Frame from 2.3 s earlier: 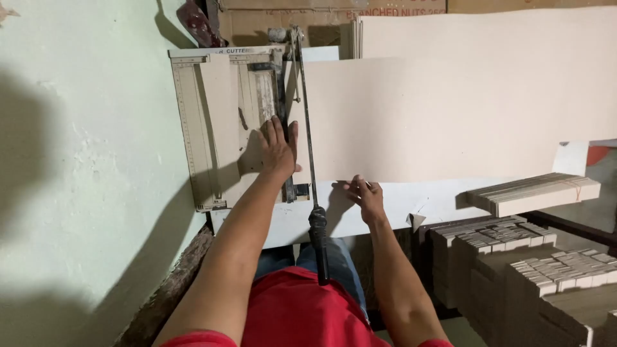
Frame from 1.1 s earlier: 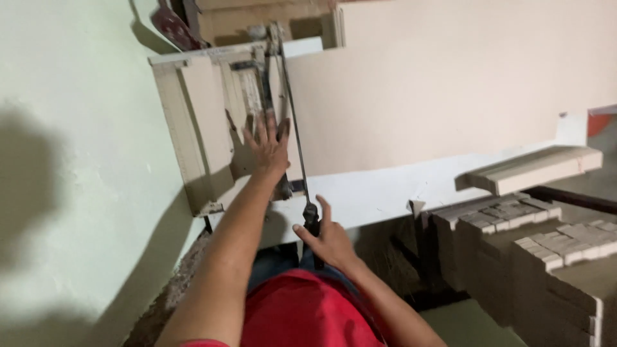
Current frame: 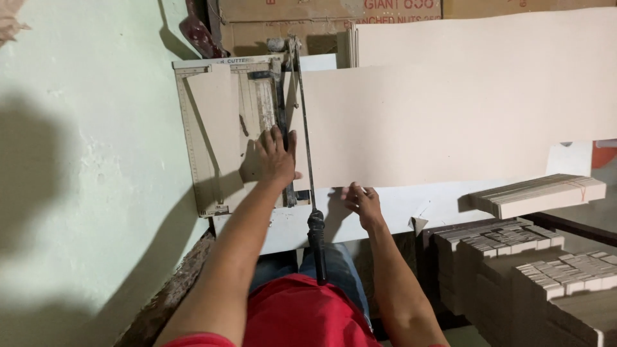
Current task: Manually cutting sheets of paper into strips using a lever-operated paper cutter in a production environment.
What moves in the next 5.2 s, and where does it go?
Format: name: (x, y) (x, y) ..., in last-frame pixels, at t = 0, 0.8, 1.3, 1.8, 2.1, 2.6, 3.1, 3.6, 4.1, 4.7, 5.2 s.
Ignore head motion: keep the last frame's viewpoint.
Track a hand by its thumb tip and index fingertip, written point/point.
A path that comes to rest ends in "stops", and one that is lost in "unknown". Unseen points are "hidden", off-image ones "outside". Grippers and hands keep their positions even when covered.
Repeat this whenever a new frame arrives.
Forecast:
large beige paper sheet: (422, 123) (427, 124) (427, 124) (424, 124) (410, 129) (418, 121) (418, 121) (418, 121) (420, 136) (411, 123) (411, 123)
beige paper strip: hidden (293, 110) (248, 136) (222, 143) (223, 129) (223, 129) (223, 129) (223, 129) hidden hidden hidden
beige paper strip: hidden hidden hidden hidden hidden hidden (294, 122) (293, 126) (223, 124) (228, 129) (228, 129)
left hand: (301, 174)/(291, 135) (298, 174)/(295, 132) (271, 184)/(267, 191) (234, 139)/(204, 110) (238, 137)/(217, 104) (304, 176)/(291, 127) (291, 171)/(290, 128) (301, 178)/(296, 173) (235, 174)/(237, 172) (294, 174)/(288, 132) (292, 172)/(290, 131)
right hand: (351, 182)/(348, 189) (306, 232)/(320, 205) (358, 198)/(353, 201) (389, 180)/(389, 185) (368, 190)/(374, 191) (352, 179)/(348, 191) (308, 231)/(316, 204) (352, 199)/(334, 195) (378, 189)/(380, 196) (344, 184)/(342, 196) (308, 229)/(318, 204)

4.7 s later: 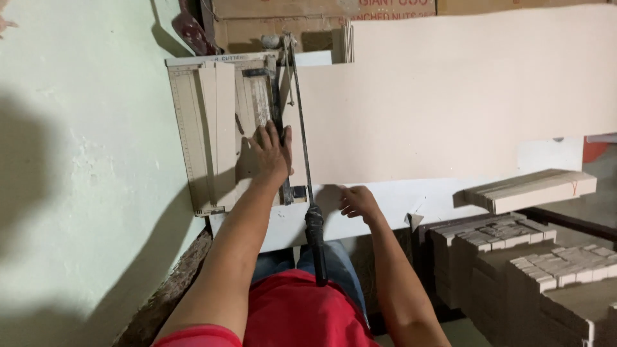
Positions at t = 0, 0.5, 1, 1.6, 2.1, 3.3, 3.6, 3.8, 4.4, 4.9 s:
beige paper strip: hidden (291, 119) (291, 130) (222, 131) (220, 125) (220, 125) (220, 125) hidden hidden hidden
beige paper strip: hidden hidden hidden hidden hidden (292, 114) (273, 135) (223, 125) stops
left hand: (293, 174)/(286, 132) (290, 172)/(288, 130) (291, 152)/(296, 149) (249, 144)/(223, 110) (264, 144)/(255, 111) (303, 165)/(298, 132) (284, 183)/(282, 181) (245, 183)/(245, 181) (300, 179)/(288, 133) (291, 176)/(289, 134)
right hand: (343, 183)/(340, 195) (307, 229)/(318, 203) (345, 208)/(318, 200) (372, 182)/(379, 189) (357, 186)/(356, 185) (352, 221)/(330, 202) (372, 185)/(376, 190) (383, 181)/(381, 190) (349, 179)/(347, 187) (306, 233)/(316, 207)

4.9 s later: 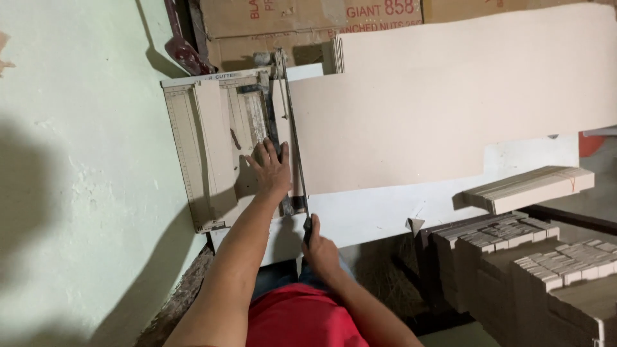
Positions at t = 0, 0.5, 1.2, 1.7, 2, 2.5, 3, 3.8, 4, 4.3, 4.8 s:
large beige paper sheet: (389, 128) (389, 128) (393, 143) (382, 133) (384, 134) (384, 134) (384, 134) (519, 110) (535, 97) (454, 143) (420, 138)
beige paper strip: (285, 133) (285, 133) (219, 140) (215, 142) (215, 142) (215, 142) (215, 142) hidden hidden hidden hidden
beige paper strip: hidden hidden hidden hidden hidden (287, 128) (263, 148) (215, 142) stops
left hand: (290, 187)/(286, 145) (292, 186)/(286, 146) (237, 193)/(242, 191) (299, 184)/(286, 143) (291, 185)/(281, 143) (293, 183)/(284, 141) (290, 199)/(286, 202) (240, 179)/(211, 151) (248, 182)/(221, 156) (258, 198)/(234, 172) (276, 214)/(266, 189)
right hand: (307, 243)/(316, 216) (306, 243)/(318, 214) (381, 191)/(383, 201) (355, 188)/(353, 194) (300, 239)/(320, 206) (313, 235)/(318, 215) (349, 218)/(335, 212) (572, 173)/(566, 169) outside (514, 81)/(519, 60) (411, 189)/(420, 196)

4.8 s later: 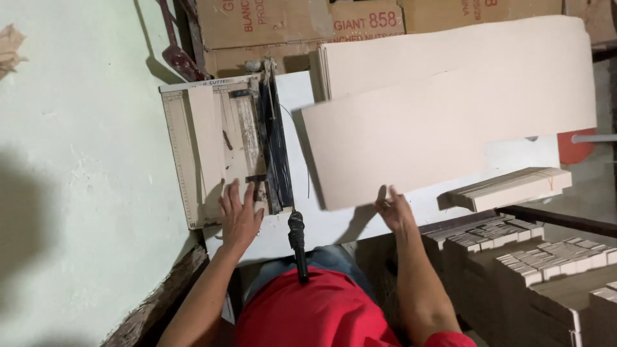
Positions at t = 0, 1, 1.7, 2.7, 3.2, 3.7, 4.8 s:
large beige paper sheet: (397, 138) (353, 129) (358, 132) (361, 141) (344, 127) (344, 127) (356, 131)
beige paper strip: hidden hidden (275, 138) (202, 140) (200, 139) (200, 139) hidden
beige paper strip: hidden hidden hidden hidden hidden (275, 135) (211, 140)
left hand: (260, 208)/(251, 184) (281, 183)/(273, 147) (275, 183)/(271, 148) (234, 185)/(233, 177) (276, 183)/(268, 147) (274, 183)/(271, 142) (236, 191)/(235, 185)
right hand: (390, 186)/(401, 194) (336, 183)/(338, 185) (292, 238)/(301, 210) (357, 189)/(358, 197) (319, 185)/(320, 195) (291, 234)/(299, 209) (352, 177)/(359, 185)

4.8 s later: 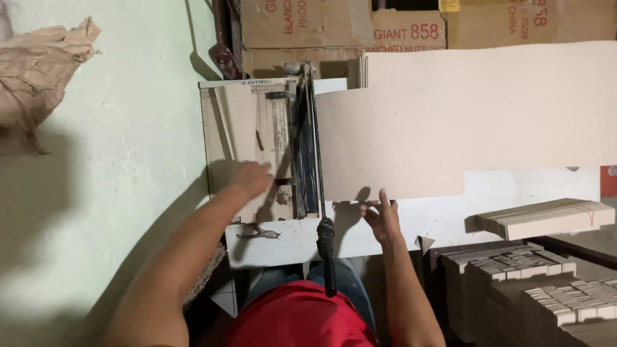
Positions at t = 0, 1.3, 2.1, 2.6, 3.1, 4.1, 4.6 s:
large beige paper sheet: (390, 143) (380, 142) (380, 142) (380, 142) (380, 142) (370, 144) (374, 145)
beige paper strip: hidden hidden hidden (309, 140) (258, 141) (242, 142) (242, 142)
left hand: (264, 191)/(263, 185) (303, 186)/(299, 149) (306, 190)/(303, 149) (306, 189)/(305, 149) (286, 207)/(285, 203) (309, 173)/(303, 138) (301, 181)/(301, 145)
right hand: (382, 190)/(387, 197) (338, 206)/(341, 205) (310, 253)/(333, 215) (316, 247)/(331, 218) (370, 201)/(374, 205) (362, 197)/(361, 200) (307, 252)/(328, 217)

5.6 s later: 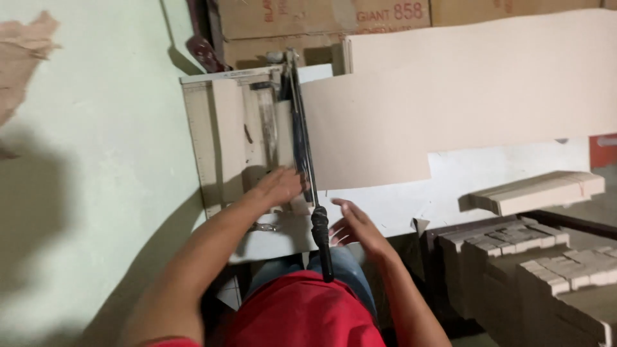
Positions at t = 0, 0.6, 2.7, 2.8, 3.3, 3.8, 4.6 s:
large beige paper sheet: (366, 131) (366, 128) (359, 127) (359, 127) (359, 144) (346, 129) (350, 128)
beige paper strip: (286, 145) (212, 135) hidden hidden hidden hidden hidden
beige paper strip: hidden hidden (250, 134) (231, 131) stops
left hand: (302, 187)/(300, 187) (250, 151)/(210, 127) (286, 185)/(283, 183) (268, 174)/(260, 175) (238, 153)/(222, 123) (304, 172)/(293, 133) (298, 174)/(293, 136)
right hand: (344, 203)/(334, 202) (370, 174)/(372, 182) (348, 201)/(347, 203) (353, 194)/(356, 196) (371, 191)/(373, 197) (351, 180)/(349, 185) (314, 234)/(320, 205)

